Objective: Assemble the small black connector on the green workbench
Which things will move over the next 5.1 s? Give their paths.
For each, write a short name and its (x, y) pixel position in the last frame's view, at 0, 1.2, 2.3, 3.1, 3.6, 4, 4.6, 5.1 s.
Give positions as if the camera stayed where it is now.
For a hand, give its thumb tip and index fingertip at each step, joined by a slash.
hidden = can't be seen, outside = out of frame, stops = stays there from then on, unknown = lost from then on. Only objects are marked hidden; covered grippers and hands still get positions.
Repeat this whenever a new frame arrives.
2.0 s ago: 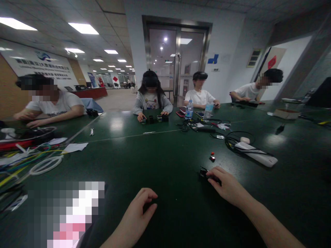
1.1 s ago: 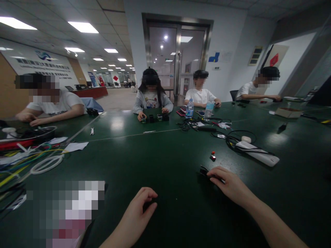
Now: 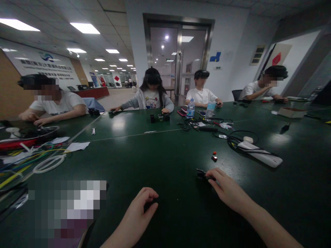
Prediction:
small black connector: (202, 174) (202, 175) (207, 181) (208, 180) (207, 180) (210, 181) (219, 170) (217, 171)
left hand: (155, 205)/(159, 199) (156, 203)/(160, 198) (207, 189)/(205, 168) (208, 185)/(208, 174) (208, 184)/(208, 173) (208, 187)/(208, 170) (142, 223)/(151, 207) (139, 229)/(150, 214)
right hand: (211, 180)/(205, 178) (210, 182)/(204, 180) (218, 185)/(210, 184) (222, 186)/(213, 183) (222, 188)/(212, 185) (220, 189)/(211, 185) (226, 176)/(223, 173) (223, 177)/(221, 171)

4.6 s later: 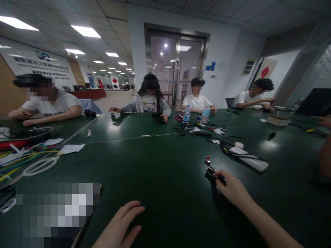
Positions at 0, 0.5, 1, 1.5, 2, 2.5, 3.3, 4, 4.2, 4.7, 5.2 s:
small black connector: (212, 174) (210, 175) (210, 174) (198, 176) (146, 205) (146, 203) (144, 204) (143, 202) (142, 204) (190, 176) (207, 174)
tiny dark connector insert: hidden hidden hidden hidden hidden (154, 188) (162, 180) (152, 196) hidden hidden hidden
left hand: (136, 226)/(146, 210) (134, 232)/(144, 216) (132, 229)/(142, 213) (137, 223)/(145, 207) (141, 216)/(146, 195) (142, 215)/(146, 196) (139, 217)/(143, 192) (141, 216)/(142, 191) (141, 216)/(143, 191) (137, 215)/(139, 190) (137, 213)/(141, 193)
right hand: (218, 180)/(215, 177) (215, 180)/(214, 175) (216, 179)/(215, 175) (203, 183)/(201, 178) (156, 210)/(147, 205) (157, 191)/(155, 186) (164, 184)/(162, 177) (155, 198)/(151, 193) (152, 205)/(145, 200) (196, 179)/(192, 176) (216, 174)/(214, 170)

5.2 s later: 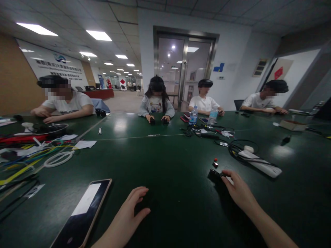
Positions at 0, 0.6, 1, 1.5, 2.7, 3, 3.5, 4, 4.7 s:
small black connector: (214, 176) (212, 173) (212, 170) (212, 169) (208, 176) stops
left hand: (145, 209)/(149, 190) (146, 208)/(149, 192) (145, 209)/(148, 192) (146, 208)/(149, 194) (147, 207)/(150, 196) stops
right hand: (224, 177)/(222, 173) (220, 182)/(215, 177) (219, 174)/(216, 170) (213, 159)/(214, 160) (217, 181)/(211, 177) (217, 182)/(210, 178) (217, 182)/(209, 178) (217, 179)/(210, 176) (217, 183)/(210, 180)

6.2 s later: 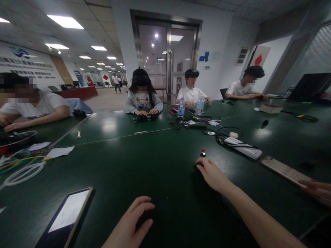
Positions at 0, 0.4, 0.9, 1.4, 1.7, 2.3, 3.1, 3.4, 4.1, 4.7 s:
small black connector: (199, 164) (196, 168) (190, 180) (193, 179) (192, 182) (192, 182) (192, 183) (192, 182) (196, 181) (174, 187)
left hand: (149, 221)/(155, 209) (150, 221)/(157, 209) (189, 194)/(187, 169) (193, 188)/(194, 171) (193, 190)/(195, 175) (191, 190)/(195, 176) (191, 189)/(195, 176) (191, 189)/(196, 176) (196, 189)/(198, 176) (185, 203)/(186, 174)
right hand: (200, 166)/(197, 164) (200, 176)/(193, 172) (193, 185)/(189, 183) (202, 179)/(196, 176) (202, 184)/(194, 181) (202, 183)/(195, 184) (203, 184)/(195, 184) (204, 184)/(195, 184) (204, 180)/(197, 178) (183, 182)/(176, 181)

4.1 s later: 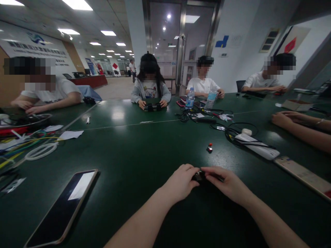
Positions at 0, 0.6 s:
small black connector: (199, 176) (175, 180)
left hand: (199, 184)/(202, 170) (186, 198)/(190, 168)
right hand: (209, 176)/(200, 172) (186, 176)/(178, 173)

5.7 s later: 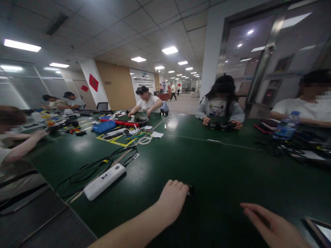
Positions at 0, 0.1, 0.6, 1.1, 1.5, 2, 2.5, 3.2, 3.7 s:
small black connector: (191, 189) (216, 207) (230, 220) (227, 221) (225, 219) (225, 217) (224, 215) (226, 212) (224, 212)
left hand: (182, 197)/(189, 192) (205, 218)/(216, 209) (223, 225)/(231, 223) (221, 224)/(229, 220) (217, 222)/(226, 216) (218, 222)/(226, 215) (218, 222)/(226, 212) (218, 221)/(223, 209) (227, 224)/(227, 209)
right hand: (250, 213)/(242, 209) (251, 209)/(242, 205) (243, 222)/(233, 220) (236, 231)/(227, 223) (236, 229)/(228, 224) (235, 228)/(227, 223) (235, 227)/(225, 221) (250, 210)/(240, 203) (235, 218)/(227, 213)

